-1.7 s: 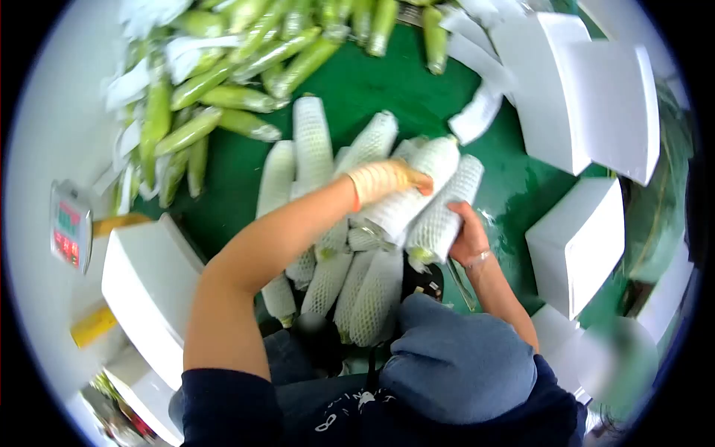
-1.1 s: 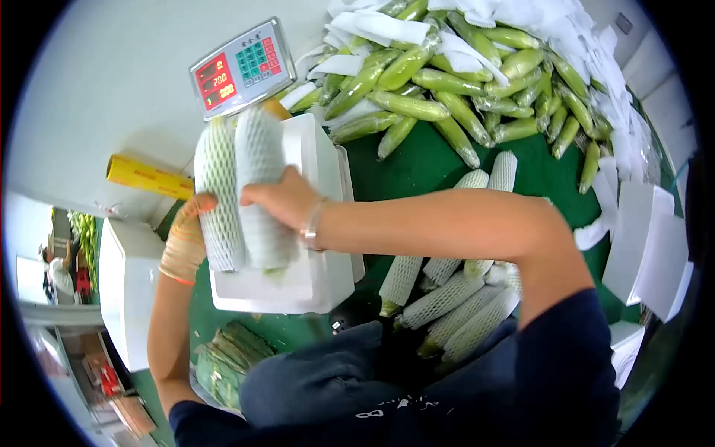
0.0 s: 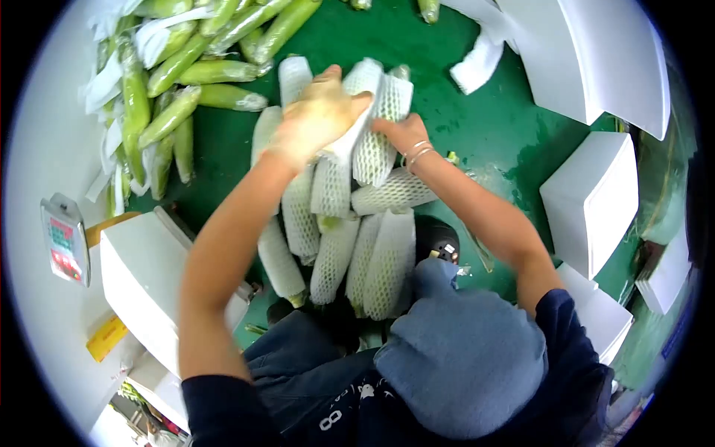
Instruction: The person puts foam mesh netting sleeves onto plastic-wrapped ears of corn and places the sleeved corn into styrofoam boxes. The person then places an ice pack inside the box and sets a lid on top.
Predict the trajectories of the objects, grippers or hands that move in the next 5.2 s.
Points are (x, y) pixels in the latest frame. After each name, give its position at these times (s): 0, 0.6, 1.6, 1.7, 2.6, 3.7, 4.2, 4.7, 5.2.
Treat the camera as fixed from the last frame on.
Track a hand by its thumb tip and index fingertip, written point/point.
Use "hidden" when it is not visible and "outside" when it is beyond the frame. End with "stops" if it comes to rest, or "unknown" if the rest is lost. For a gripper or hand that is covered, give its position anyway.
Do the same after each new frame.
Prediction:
corn in foam net: (351, 110) (324, 143) (140, 318) stops
corn in foam net: (383, 129) (410, 164) (137, 307) (142, 315) (137, 289) stops
corn in foam net: hidden hidden (217, 294) (217, 294) (287, 225) (144, 368) (183, 354) (188, 347) (198, 330)
left hand: (353, 104)/(323, 79) (342, 152)/(319, 128) (122, 312)/(127, 302) (121, 304)/(120, 299) (119, 346)/(107, 340) (142, 381)/(122, 358) (142, 360)/(137, 354) (147, 359)/(139, 356) (191, 346)/(165, 335)
right hand: (374, 124)/(403, 122) (409, 164)/(393, 159) (128, 310)/(124, 278) (115, 301)/(90, 287) (295, 222)/(280, 227) (147, 363)/(127, 362) (184, 361)/(171, 343) (187, 343)/(182, 342) (153, 304)/(151, 295)

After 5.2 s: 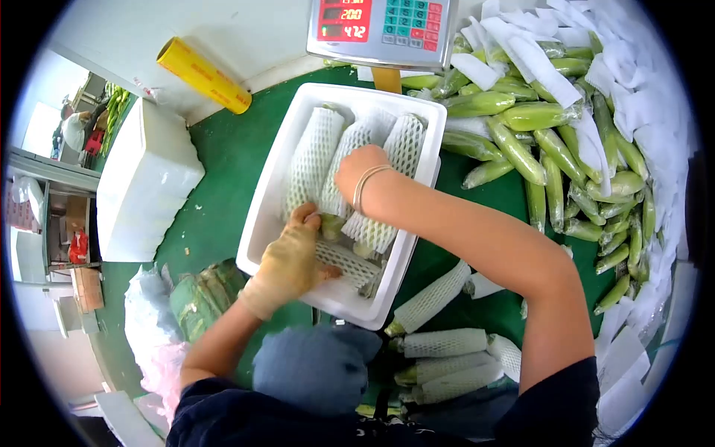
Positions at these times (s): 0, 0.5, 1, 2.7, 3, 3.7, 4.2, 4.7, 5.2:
white styrofoam box: (341, 201) (341, 201) (341, 201) (341, 201) (341, 201) (341, 201) (341, 201) (355, 207) outside
corn in foam net: (344, 265) (346, 269) (328, 259) (328, 259) (328, 259) (328, 259) hidden hidden hidden
plastic ice pack: hidden hidden hidden hidden (156, 182) (155, 193) (325, 248) stops
left hand: (335, 275)/(318, 222) (308, 283)/(302, 247) (108, 362)/(110, 359) (155, 246)/(164, 238) (152, 202)/(144, 188) (143, 215)/(150, 150) (293, 207)/(317, 173) (292, 179)/(300, 179) unknown
right hand: (365, 201)/(369, 192) (428, 429)/(446, 406) outside (170, 423)/(170, 420) (158, 382)/(160, 384) (163, 344)/(173, 342) (294, 410)/(330, 411) (380, 300)/(403, 298) unknown

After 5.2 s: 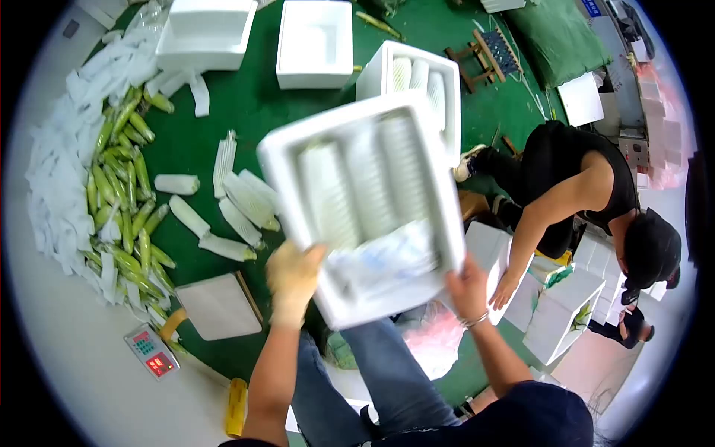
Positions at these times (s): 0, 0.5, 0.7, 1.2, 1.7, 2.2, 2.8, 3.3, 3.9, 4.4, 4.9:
white styrofoam box: (364, 207) (451, 96) (440, 78) stops
white styrofoam box: (315, 42) (315, 42) (315, 42) (291, 98) (218, 328) stops
corn in foam net: (240, 222) (240, 222) (240, 222) (240, 222) (240, 222) (240, 222) (239, 209) (239, 254) (202, 339) hidden hidden
corn in foam net: (251, 201) (251, 201) (251, 201) (251, 201) (251, 201) (244, 192) (270, 172) (240, 213) (198, 321) hidden hidden
corn in foam net: (263, 190) (263, 190) (263, 190) (263, 190) (263, 190) (263, 190) (263, 190) (237, 230) (193, 323) hidden hidden
corn in foam net: (189, 216) (189, 216) (189, 216) (189, 216) (189, 216) (189, 216) (189, 216) (189, 216) (189, 216) (181, 209) (173, 198)
corn in foam net: (225, 165) (225, 165) (225, 165) (225, 165) (225, 165) (225, 165) (225, 165) (225, 165) (225, 165) (227, 165) (183, 168)
left hand: (317, 251)/(309, 251) (420, 103)/(392, 82) (312, 219)/(304, 208) (307, 417)/(306, 417) (238, 359)/(242, 360) (216, 280)/(202, 277) (243, 208)/(233, 205) (239, 262)/(233, 250) (210, 340)/(205, 343) (188, 213)/(171, 220) (170, 195)/(171, 194)
right hand: (449, 272)/(454, 250) (486, 156)/(504, 135) (325, 132)/(326, 108) (287, 143)/(282, 135) (247, 335)/(243, 335) (242, 212)/(250, 191) (261, 178)/(266, 171) (236, 230)/(235, 218) (203, 333)/(191, 320) (215, 167)/(234, 159) (175, 177)/(179, 162)

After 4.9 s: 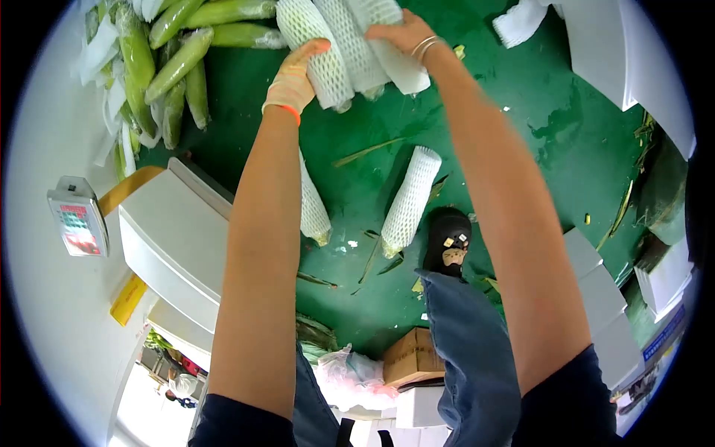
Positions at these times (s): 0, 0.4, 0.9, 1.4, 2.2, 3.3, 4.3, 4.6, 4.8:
corn in foam net: (315, 50) (225, 287) (162, 268) (168, 278) (168, 278) (164, 273) (259, 173) (318, 169) (352, 166)
corn in foam net: (355, 45) (241, 253) (168, 260) (170, 260) (170, 260) hidden hidden hidden hidden
corn in foam net: (391, 39) (255, 264) (147, 263) (155, 275) (155, 275) (155, 275) hidden hidden hidden
corn in foam net: (410, 199) (410, 199) (410, 199) (410, 199) (414, 190) (331, 117) (331, 117) (338, 131) (354, 143)
left hand: (321, 49)/(323, 45) (222, 336)/(216, 282) (158, 280)/(151, 274) (190, 331)/(168, 322) (269, 354)/(262, 347) (180, 317)/(171, 308) (280, 185)/(256, 186) (329, 179)/(322, 166) (353, 181)/(353, 160)
right hand: (369, 37)/(393, 22) (250, 335)/(257, 263) (158, 288)/(147, 263) (171, 311)/(153, 288) (400, 203)/(440, 188) (369, 416)/(359, 387) (297, 7)/outside (337, 120)/(321, 83) (340, 109)/(314, 84)

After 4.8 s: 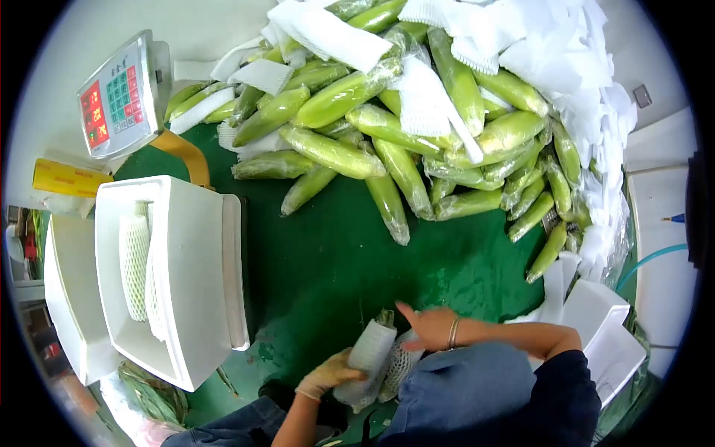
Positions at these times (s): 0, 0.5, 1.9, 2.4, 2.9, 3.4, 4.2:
corn in foam net: (366, 360) (347, 351) stops
white foam net sleeve: (422, 98) (431, 70) (362, 283) (348, 210) (137, 269) (149, 275) (140, 268)
plastic-wrapped corn: hidden hidden (362, 297) (346, 214) (137, 269) (148, 276) (140, 268)
white foam net sleeve: hidden hidden (315, 41) (315, 41) (319, 34) (399, 181) (364, 303)
white foam net sleeve: hidden hidden hidden hidden hidden (355, 76) (475, 284)
left hand: (364, 371)/(361, 349) (348, 358)/(342, 344) (362, 283)/(361, 265) (348, 252)/(318, 222) (145, 297)/(124, 271) (147, 237)/(143, 208) (392, 263)/(390, 238)
right hand: (403, 331)/(401, 299) (433, 110)/(424, 82) (348, 255)/(351, 261) (342, 248)/(339, 259) (329, 25)/(348, 12) (396, 172)/(390, 104) (402, 273)/(399, 241)

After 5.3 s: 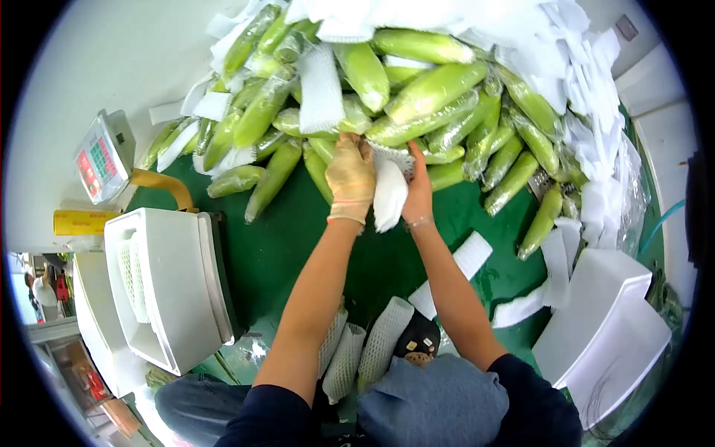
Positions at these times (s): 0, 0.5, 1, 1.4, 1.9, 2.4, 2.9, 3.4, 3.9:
white foam net sleeve: (389, 188) (411, 296) (389, 304) (373, 294) (132, 342) (148, 344) (170, 332) stops
plastic-wrapped corn: hidden (406, 232) (390, 307) (377, 295) (130, 340) (148, 344) (170, 332) stops
left hand: (366, 143)/(353, 136) (407, 256)/(410, 264) (355, 261)/(357, 270) (302, 265)/(315, 264) (87, 321)/(93, 312) (138, 366)/(138, 364) (146, 374)/(147, 371) (111, 374)/(113, 368) (100, 369)/(110, 372)
right hand: (394, 165)/(409, 144) (424, 249)/(418, 238) (386, 266)/(385, 272) (342, 264)/(345, 252) (130, 378)/(127, 338) (154, 358)/(142, 348) (147, 384)/(142, 374) (225, 355)/(226, 350) (76, 364)/(76, 357)

